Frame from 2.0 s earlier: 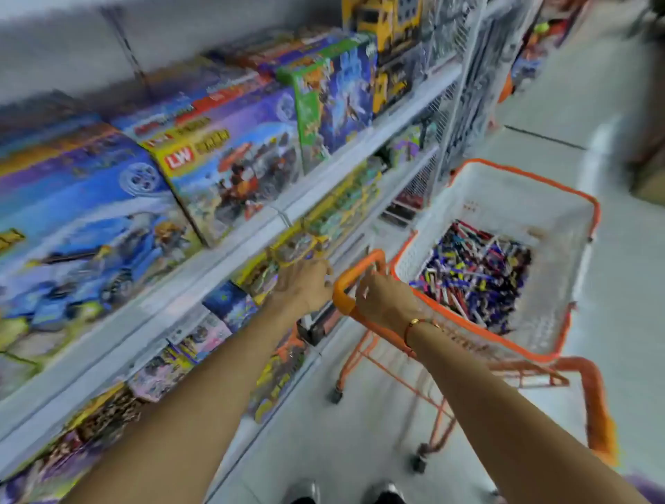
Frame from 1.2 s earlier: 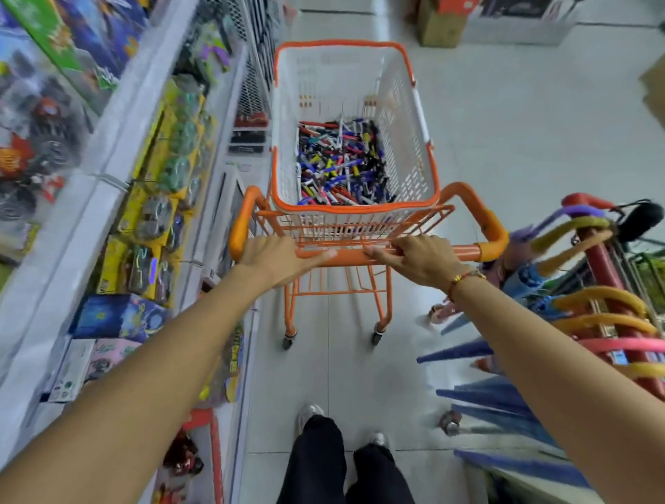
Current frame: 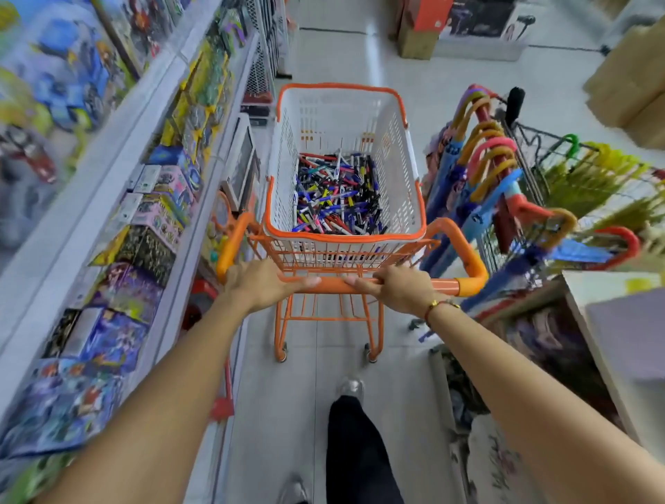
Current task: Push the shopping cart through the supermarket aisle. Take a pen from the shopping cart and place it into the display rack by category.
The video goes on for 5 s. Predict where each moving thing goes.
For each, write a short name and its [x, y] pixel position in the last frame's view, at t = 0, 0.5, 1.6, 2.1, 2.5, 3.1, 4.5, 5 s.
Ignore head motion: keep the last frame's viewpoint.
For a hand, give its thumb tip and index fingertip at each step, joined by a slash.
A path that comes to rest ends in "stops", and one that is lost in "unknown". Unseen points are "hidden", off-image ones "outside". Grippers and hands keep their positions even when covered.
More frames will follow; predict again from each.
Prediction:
orange shopping cart with white basket: [343, 218] [360, 367] outside hidden hidden hidden hidden outside
left hand: [321, 280]/[276, 298] outside unknown
right hand: [347, 280]/[385, 294] outside unknown

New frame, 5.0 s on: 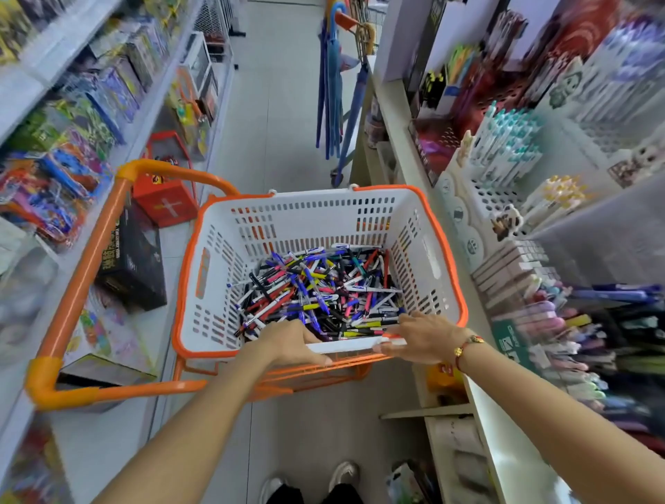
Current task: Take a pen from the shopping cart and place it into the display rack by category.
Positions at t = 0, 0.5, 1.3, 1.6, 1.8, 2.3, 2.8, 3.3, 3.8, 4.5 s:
white pen: hidden hidden hidden hidden hidden [333, 270] [378, 209] [363, 220] [358, 230] [387, 216]
pink and black pen: hidden hidden hidden hidden hidden [350, 294] [373, 251] [359, 247] [362, 271] [316, 241]
blue ballpoint pen: hidden hidden hidden hidden hidden [297, 268] [333, 248] [333, 258] [321, 268] [309, 251]
blue ballpoint pen: hidden hidden hidden hidden hidden [291, 275] [326, 259] [328, 267] [302, 278] [301, 261]
blue ballpoint pen: hidden hidden hidden hidden hidden [285, 284] [325, 270] [328, 280] [292, 285] [298, 275]
left hand: [333, 358]/[324, 349] [319, 331]/[314, 330] [326, 301]/[304, 317] [302, 309]/[295, 311] [299, 306]/[291, 307] [303, 251]/[311, 262] [338, 231]/[350, 229] [343, 238]/[350, 238] [349, 256]/[360, 273] [328, 225]/[336, 237]
right hand: [373, 347]/[383, 333] [382, 329]/[394, 328] [333, 311]/[331, 292] [324, 308]/[325, 300] [323, 314]/[324, 311] [347, 288]/[352, 293] [369, 238]/[356, 246] [360, 250]/[354, 255] [368, 254]/[370, 268] [389, 227]/[388, 230]

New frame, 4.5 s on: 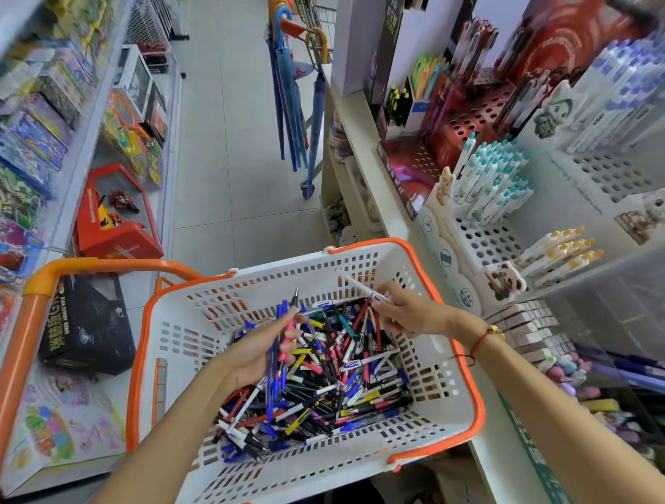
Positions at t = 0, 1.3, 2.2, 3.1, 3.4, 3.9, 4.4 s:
white pen: [368, 291] [657, 333] outside outside stops
pink and black pen: [288, 330] [631, 326] outside outside outside stops
blue ballpoint pen: [281, 348] [605, 328] [643, 307] [664, 306] outside outside outside
blue ballpoint pen: [272, 364] [567, 331] [603, 305] [610, 313] [634, 318] outside outside
blue ballpoint pen: [270, 385] [544, 349] [587, 328] [601, 331] [623, 342] outside [664, 377]
left hand: [300, 311]/[311, 322] outside outside outside outside outside outside
right hand: [372, 302]/[371, 302] outside outside outside outside outside outside

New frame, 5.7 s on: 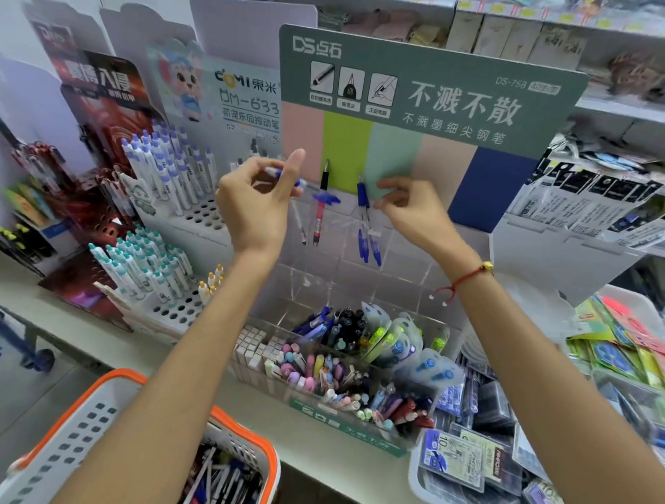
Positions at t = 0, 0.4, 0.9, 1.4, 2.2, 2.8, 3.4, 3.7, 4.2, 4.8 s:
blue ballpoint pen: [303, 186] [370, 216] [367, 223] [367, 223] hidden hidden hidden hidden hidden hidden
left hand: [299, 150]/[295, 170] [381, 189]/[365, 184] [310, 231]/[313, 233] outside outside outside outside outside outside outside
right hand: [383, 202]/[373, 187] [400, 221]/[397, 211] [350, 244]/[345, 240] outside outside outside outside outside outside outside

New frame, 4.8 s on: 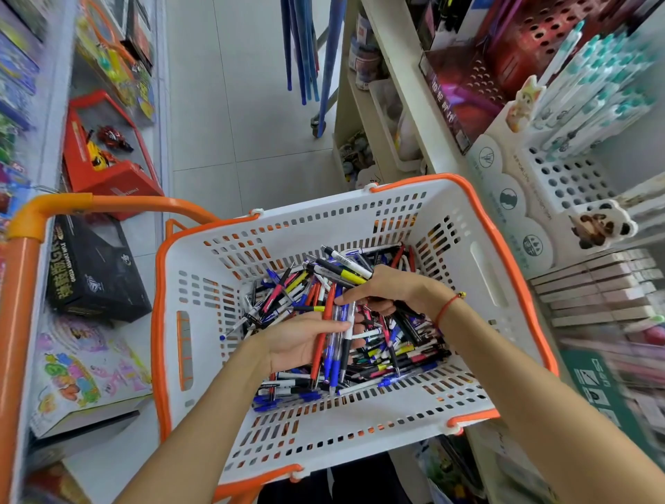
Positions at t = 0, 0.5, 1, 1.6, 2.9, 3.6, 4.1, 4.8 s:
bunch of red, blue and white pens: [332, 338] [327, 349] [326, 309] [338, 314] [320, 286] [314, 299] [313, 287] [301, 283]
bunch of black, yellow and white pens: [364, 286] [412, 250] [387, 296] [401, 276] [387, 307] [379, 323] [376, 329] [395, 328]
left hand: [354, 327]/[366, 322] [349, 348]/[354, 346] [331, 275]/[347, 272] [359, 299]/[369, 304] [321, 267]/[329, 254] [346, 272]/[344, 282] [346, 263]/[340, 269] [329, 254]/[328, 276]
right hand: [335, 305]/[371, 297] [380, 249]/[392, 257] [360, 297]/[373, 304] [367, 272]/[385, 288] [355, 299]/[354, 307] [363, 291]/[362, 316] [356, 304]/[344, 308] [363, 320]/[348, 332]

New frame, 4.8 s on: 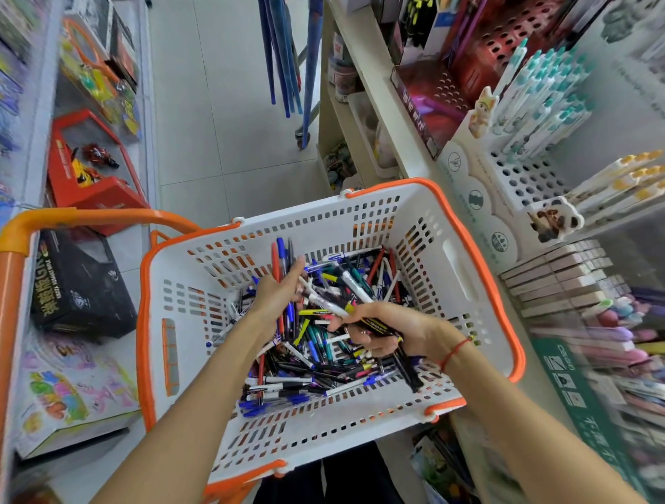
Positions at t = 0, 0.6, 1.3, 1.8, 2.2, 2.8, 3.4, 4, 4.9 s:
bunch of red, blue and white pens: [283, 286] [314, 310] [301, 293] [294, 300] [302, 305] [308, 309] [310, 311] [308, 295] [355, 299]
bunch of black, yellow and white pens: [372, 324] [368, 284] [360, 305] [387, 301] [376, 287] [352, 273] [357, 272] [368, 271] [409, 294]
left hand: [308, 257]/[308, 279] [358, 312]/[354, 325] [333, 264]/[334, 287] [317, 275]/[322, 286] [334, 284]/[339, 292] [355, 288]/[344, 308] [351, 305]/[350, 323] [330, 277]/[341, 274] [400, 286]/[392, 280]
right hand: [342, 318]/[328, 330] [342, 277]/[346, 287] [340, 276]/[341, 309] [374, 274]/[359, 299] [365, 267]/[358, 286] [339, 263]/[331, 277] [343, 267]/[335, 279] [365, 269]/[348, 268] [408, 281]/[401, 299]

